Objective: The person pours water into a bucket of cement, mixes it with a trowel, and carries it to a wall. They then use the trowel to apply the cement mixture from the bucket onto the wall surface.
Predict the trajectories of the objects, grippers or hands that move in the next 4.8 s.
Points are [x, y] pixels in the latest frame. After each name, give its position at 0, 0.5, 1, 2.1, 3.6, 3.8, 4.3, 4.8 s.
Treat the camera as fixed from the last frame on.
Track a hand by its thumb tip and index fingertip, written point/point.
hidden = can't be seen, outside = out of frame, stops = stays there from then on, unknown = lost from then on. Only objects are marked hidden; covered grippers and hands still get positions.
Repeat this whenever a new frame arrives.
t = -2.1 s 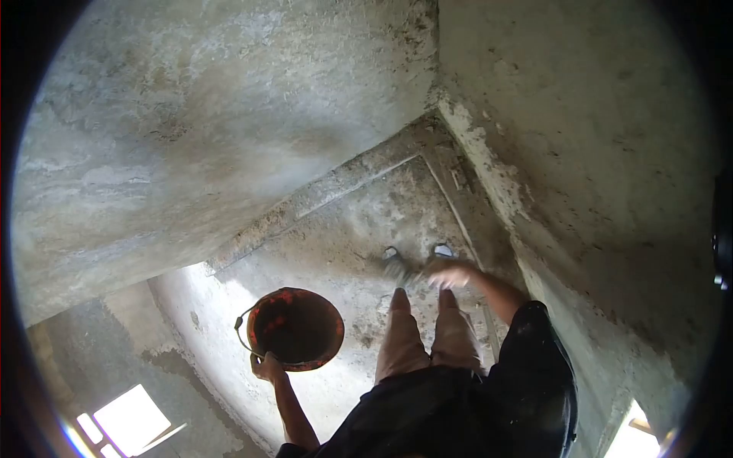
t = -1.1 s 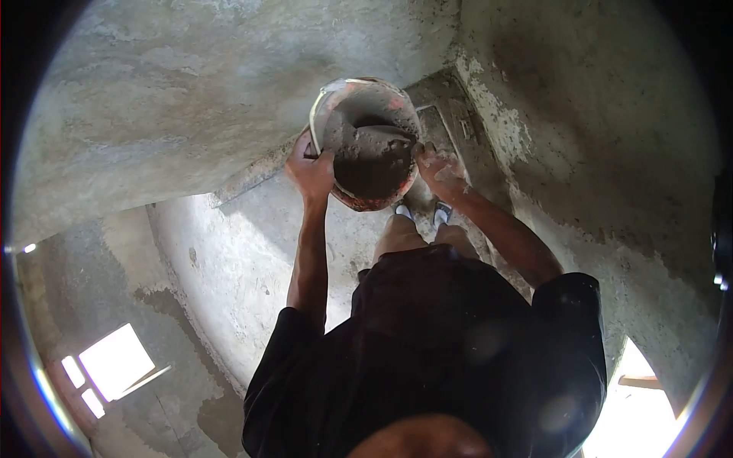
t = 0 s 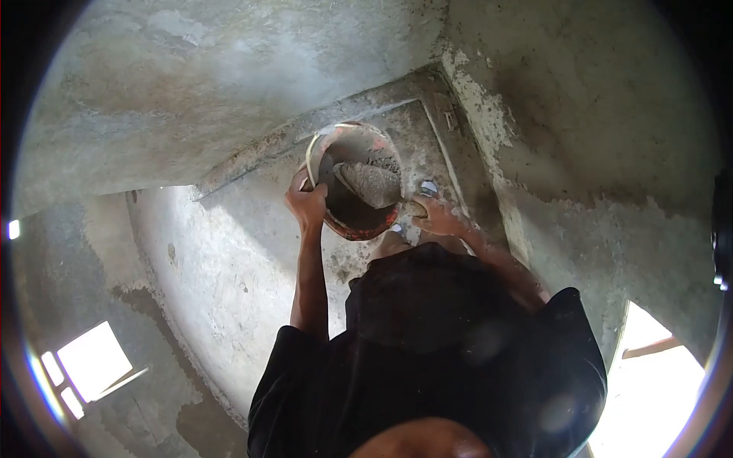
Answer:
orange cement bucket: [355, 181] [317, 231] [303, 259] [389, 207] [328, 243] [337, 236] [371, 205] [370, 233]
pointed trowel with wooden handle: [376, 187] [360, 242] [483, 117] [379, 211] [493, 140] [447, 137] [397, 180] [364, 232]
left hand: [321, 187]/[314, 169] [287, 251]/[274, 244] [275, 276]/[261, 270] [355, 197]/[347, 183] [301, 259]/[289, 251] [306, 251]/[296, 244] [337, 210]/[329, 190] [346, 220]/[344, 205]
right hand: [411, 225]/[411, 200] [397, 268]/[394, 245] [487, 149]/[481, 148] [415, 224]/[408, 212] [495, 172]/[492, 173] [478, 182]/[471, 171] [440, 209]/[433, 197] [387, 258]/[384, 248]

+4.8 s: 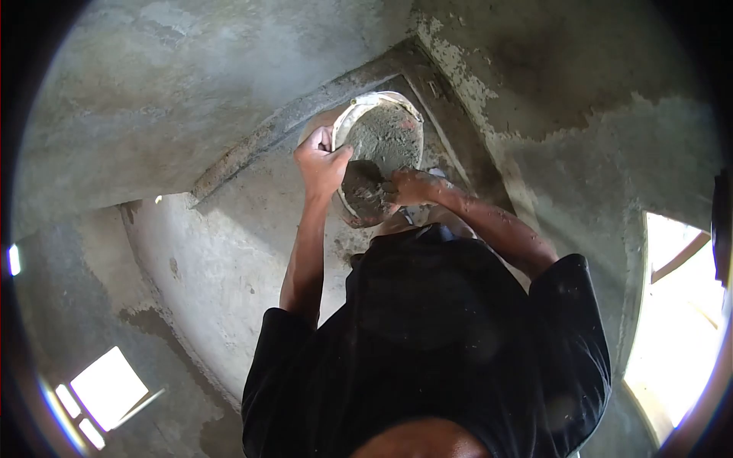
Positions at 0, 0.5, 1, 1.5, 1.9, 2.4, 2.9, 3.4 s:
orange cement bucket: [373, 158] [364, 155] [365, 150] [355, 160] [327, 207] [339, 200] [360, 142] [334, 169]
pointed trowel with wooden handle: [366, 179] [373, 132] [353, 178] [379, 167] [399, 177] [418, 117] [382, 118] [333, 190]
left hand: [347, 147]/[343, 133] [328, 151]/[323, 150] [324, 149]/[319, 139] [325, 169]/[315, 162] [302, 225]/[294, 226] [309, 216]/[300, 215] [330, 151]/[324, 144] [302, 164]/[297, 163]
right hand: [394, 201]/[389, 193] [414, 172]/[406, 150] [400, 198]/[389, 184] [419, 199]/[417, 175] [449, 182]/[441, 181] [452, 146]/[450, 132] [422, 159]/[412, 138] [368, 210]/[364, 187]

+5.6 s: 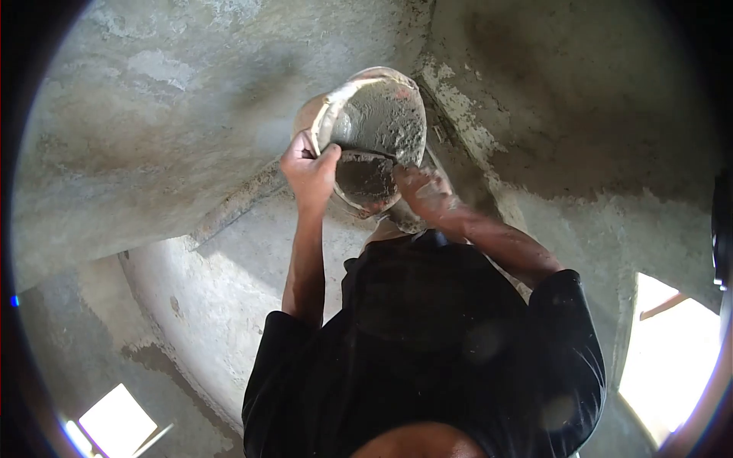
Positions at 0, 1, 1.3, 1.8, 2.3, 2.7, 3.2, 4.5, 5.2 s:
orange cement bucket: [366, 140] [331, 151] [331, 146] [334, 167] [367, 161] [397, 155] [424, 160] [342, 175] [325, 265]
pointed trowel with wooden handle: [369, 155] [349, 164] [350, 167] [344, 135] [383, 149] [390, 177] [414, 145] [379, 187] [334, 215]
left hand: [334, 145]/[328, 141] [303, 155]/[296, 154] [307, 159]/[300, 161] [281, 171]/[275, 160] [307, 167]/[300, 146] [350, 160]/[343, 152] [387, 156]/[375, 159] [316, 180]/[305, 179] [311, 283]/[300, 290]
right hand: [416, 180]/[407, 164] [385, 200]/[384, 184] [369, 208]/[372, 192] [378, 194]/[369, 167] [442, 187]/[428, 174] [443, 199]/[432, 193] [444, 188]/[443, 174] [419, 222]/[418, 195] [377, 234]/[374, 212]

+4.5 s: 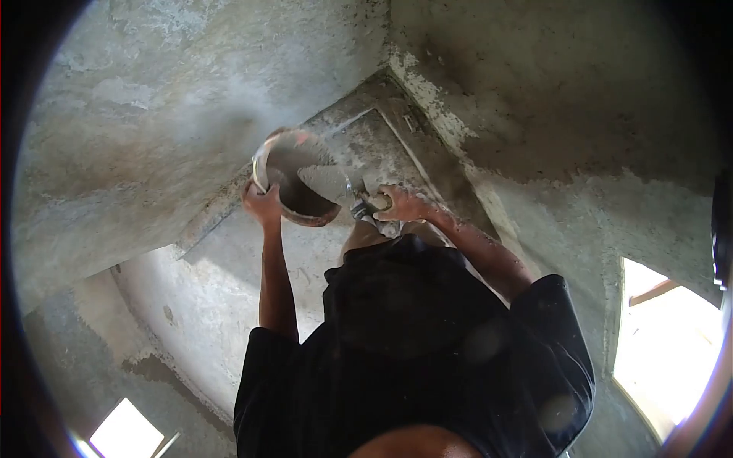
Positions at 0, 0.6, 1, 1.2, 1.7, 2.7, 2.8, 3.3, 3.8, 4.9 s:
orange cement bucket: [298, 176] [299, 264] [316, 302] [327, 304] [309, 224] [297, 92] [297, 84] [309, 68] [316, 59] [320, 58]
pointed trowel with wooden handle: [334, 185] [292, 217] [331, 184] [457, 124] [398, 180] [301, 76] [295, 86] [301, 74] [327, 74] [348, 38]
left hand: [272, 184]/[262, 185] [287, 284]/[277, 290] [304, 323]/[294, 330] [313, 323]/[306, 329] [293, 248]/[283, 249] [244, 103]/[244, 87] [240, 94]/[241, 79] [247, 73]/[248, 62] [255, 64]/[256, 52] [255, 67]/[254, 57]
right hand: [376, 218]/[375, 190] [335, 232]/[332, 211] [380, 180]/[373, 182] [468, 139]/[460, 147] [427, 212]/[427, 189] [339, 123]/[329, 107] [343, 123]/[334, 105] [353, 115]/[338, 92] [371, 113]/[362, 86] [374, 103]/[375, 71]

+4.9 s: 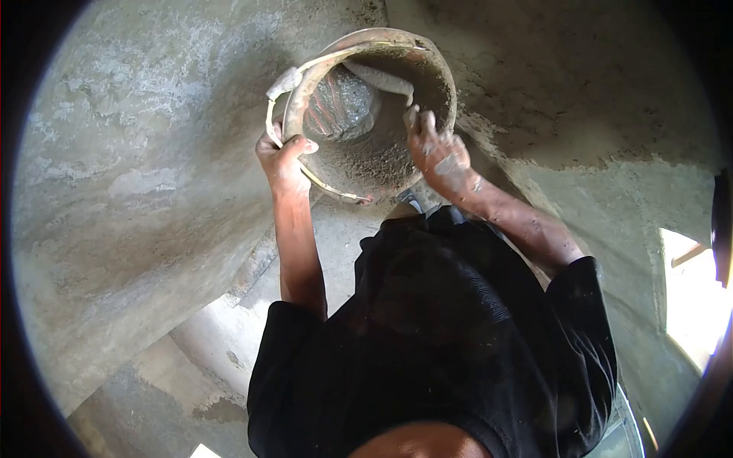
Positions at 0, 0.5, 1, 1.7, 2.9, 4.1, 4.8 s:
orange cement bucket: [369, 114] [363, 111] [362, 105] [377, 97] [388, 92] [410, 105] [384, 111]
pointed trowel with wooden handle: [384, 81] [371, 105] [374, 131] [390, 72] [388, 71] [401, 98] [362, 126]
left hand: [300, 138]/[294, 126] [300, 135]/[294, 116] [299, 127]/[292, 115] [322, 122]/[315, 102] [307, 112]/[300, 92] [364, 131]/[350, 126] [296, 133]/[289, 85]
right hand: [429, 147]/[423, 113] [420, 159]/[409, 130] [423, 159]/[413, 136] [427, 142]/[419, 113] [441, 135]/[428, 107] [445, 148]/[438, 131] [421, 150]/[401, 137]

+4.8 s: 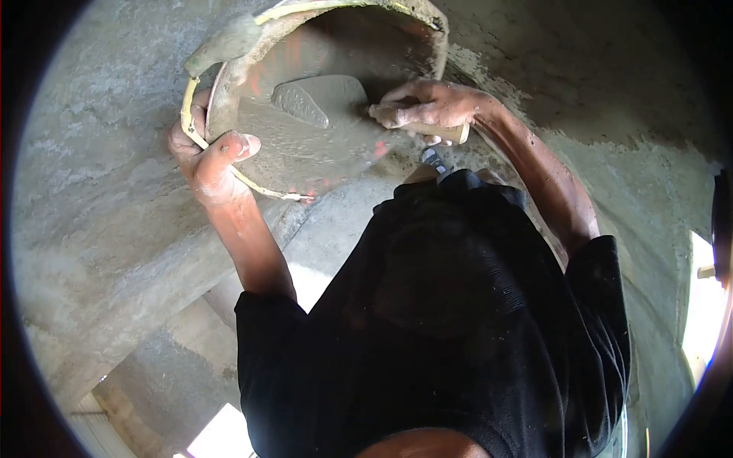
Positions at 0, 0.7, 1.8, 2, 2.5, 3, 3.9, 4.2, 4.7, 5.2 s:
orange cement bucket: [324, 92] [356, 135] [382, 228] [369, 182] [403, 115] [391, 118] [395, 112] [408, 106] [400, 134] [342, 149]
pointed trowel with wooden handle: [332, 103] [402, 118] [473, 156] [472, 145] [400, 121] [400, 117] [402, 108] [408, 104] [411, 137] [344, 140]
rectangular plastering float: hidden [459, 91] [459, 91] [459, 91] [459, 91] [457, 90] [488, 144] [480, 144] [488, 157] [502, 126]
left hand: [229, 134]/[228, 88] [326, 157]/[316, 149] [370, 252]/[372, 261] [365, 205]/[365, 215] [384, 138]/[382, 138] [379, 138]/[375, 137] [383, 131]/[383, 133] [396, 126]/[392, 129] [387, 139]/[384, 144] [322, 160]/[317, 168]
right hand: [392, 123]/[381, 109] [450, 156]/[443, 131] [497, 173]/[499, 171] [493, 178]/[498, 161] [429, 115]/[434, 110] [453, 95]/[463, 86] [494, 150]/[498, 141] [482, 150]/[494, 145] [490, 168]/[489, 158] [500, 141]/[502, 130]

